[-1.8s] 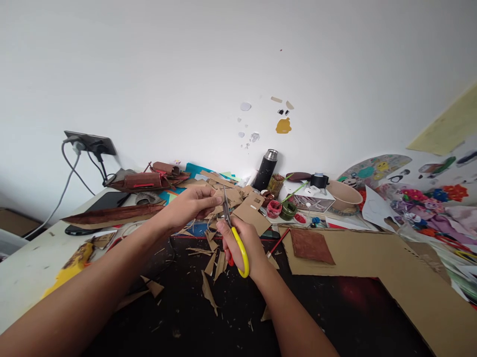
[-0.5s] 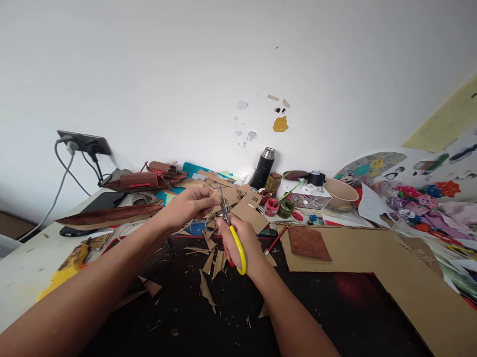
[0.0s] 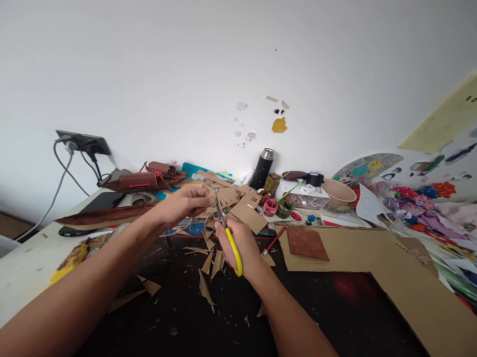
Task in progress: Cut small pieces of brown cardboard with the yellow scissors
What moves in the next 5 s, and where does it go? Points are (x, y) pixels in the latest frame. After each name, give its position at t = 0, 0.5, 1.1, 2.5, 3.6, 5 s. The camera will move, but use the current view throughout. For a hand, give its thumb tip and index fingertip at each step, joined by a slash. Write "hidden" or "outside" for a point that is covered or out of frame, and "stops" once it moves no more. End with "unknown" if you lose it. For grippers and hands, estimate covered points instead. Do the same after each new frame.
right hand: (216, 223)/(228, 237) (215, 224)/(224, 238) (211, 221)/(214, 230) (215, 218)/(218, 233) (213, 225)/(221, 238) (207, 230)/(208, 226)

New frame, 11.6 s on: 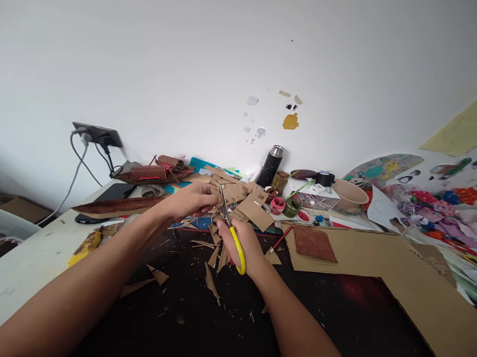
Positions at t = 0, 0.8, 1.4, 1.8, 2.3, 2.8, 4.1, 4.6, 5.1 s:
left hand: (223, 203)/(208, 208) (234, 194)/(221, 208) (230, 191)/(216, 204) (226, 189)/(216, 203) (225, 193)/(211, 203) (226, 194)/(215, 205) (226, 195)/(215, 206) (227, 197)/(213, 208) (227, 197)/(212, 203)
right hand: (216, 222)/(222, 236) (216, 217)/(219, 225) (215, 228)/(212, 220) (214, 223)/(213, 220) (218, 218)/(213, 220) (219, 217)/(214, 222) (217, 216)/(221, 229) unknown

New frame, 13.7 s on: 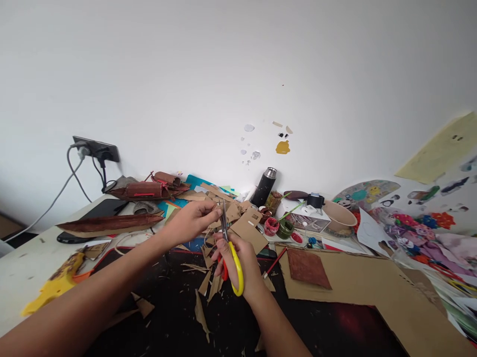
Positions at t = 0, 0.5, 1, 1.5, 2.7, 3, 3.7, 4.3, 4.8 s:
right hand: (217, 237)/(211, 237) (220, 235)/(213, 238) (218, 237)/(214, 239) (214, 241)/(214, 241) (213, 239)/(218, 249) (213, 238)/(217, 248) (213, 240)/(217, 245) (218, 238)/(224, 251) (219, 235)/(220, 248)

